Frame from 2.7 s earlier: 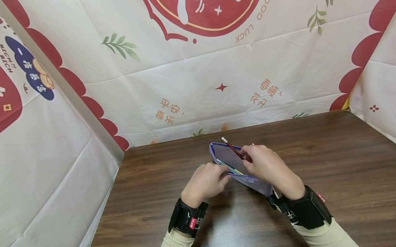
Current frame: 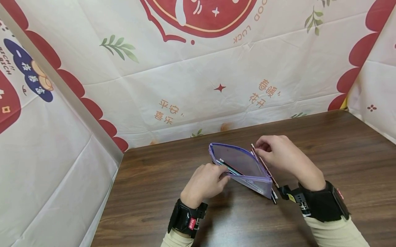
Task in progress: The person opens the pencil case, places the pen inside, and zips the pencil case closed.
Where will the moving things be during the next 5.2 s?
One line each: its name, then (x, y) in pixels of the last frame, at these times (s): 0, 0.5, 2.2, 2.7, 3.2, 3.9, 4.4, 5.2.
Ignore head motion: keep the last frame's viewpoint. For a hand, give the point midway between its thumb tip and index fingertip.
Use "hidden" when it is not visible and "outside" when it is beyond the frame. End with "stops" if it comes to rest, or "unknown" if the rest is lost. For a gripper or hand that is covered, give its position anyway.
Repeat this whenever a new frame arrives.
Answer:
right hand: (262, 151) (264, 151) (267, 160) (270, 164) (273, 168) stops

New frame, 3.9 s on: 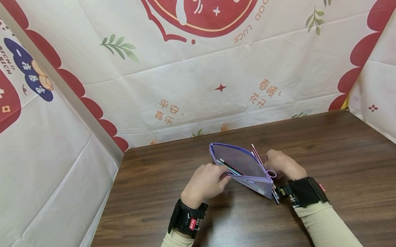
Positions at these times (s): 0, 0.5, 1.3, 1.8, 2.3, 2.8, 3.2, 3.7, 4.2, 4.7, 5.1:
pink pencil with white eraser: (265, 166) (265, 165) (265, 165) (264, 164) (265, 163) (265, 160) (267, 155) (267, 149) stops
right hand: (274, 168) (274, 168) (273, 169) (274, 168) (275, 166) (274, 164) (275, 158) (274, 153) stops

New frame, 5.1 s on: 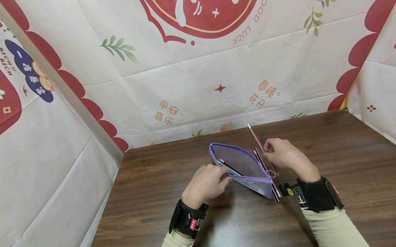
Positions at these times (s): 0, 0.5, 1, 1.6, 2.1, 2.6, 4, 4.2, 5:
pink pencil with white eraser: (264, 150) (262, 151) (262, 150) (263, 144) (263, 139) (263, 138) (262, 130) (261, 130) (253, 135)
right hand: (271, 154) (270, 154) (270, 154) (270, 150) (271, 146) (270, 146) (269, 138) (269, 139) (259, 143)

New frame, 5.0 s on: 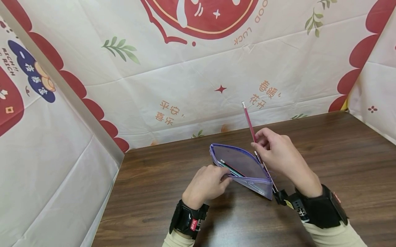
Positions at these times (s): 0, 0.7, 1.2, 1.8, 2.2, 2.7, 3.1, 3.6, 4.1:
pink pencil with white eraser: (254, 136) (242, 146) (240, 151) (238, 154) (238, 155) (234, 171) stops
right hand: (260, 144) (250, 154) (249, 160) (249, 163) (249, 165) (250, 164) (251, 163) (252, 161) (265, 155)

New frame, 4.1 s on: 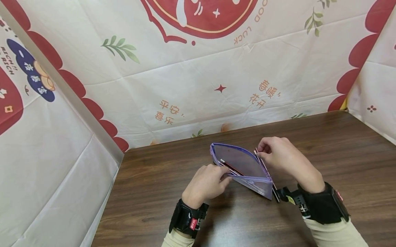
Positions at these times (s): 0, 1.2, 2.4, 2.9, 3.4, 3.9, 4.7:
right hand: (265, 154) (271, 161) (274, 167) unknown

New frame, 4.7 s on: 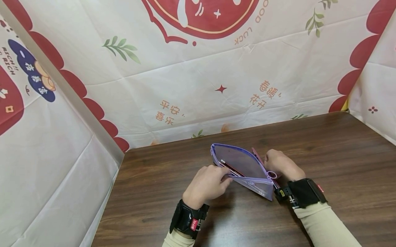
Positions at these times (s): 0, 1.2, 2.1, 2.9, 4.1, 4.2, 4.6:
red striped pencil: (267, 172) (268, 165) (267, 158) (266, 156) (265, 152) stops
right hand: (273, 167) (274, 162) (270, 155) (268, 152) (267, 149) stops

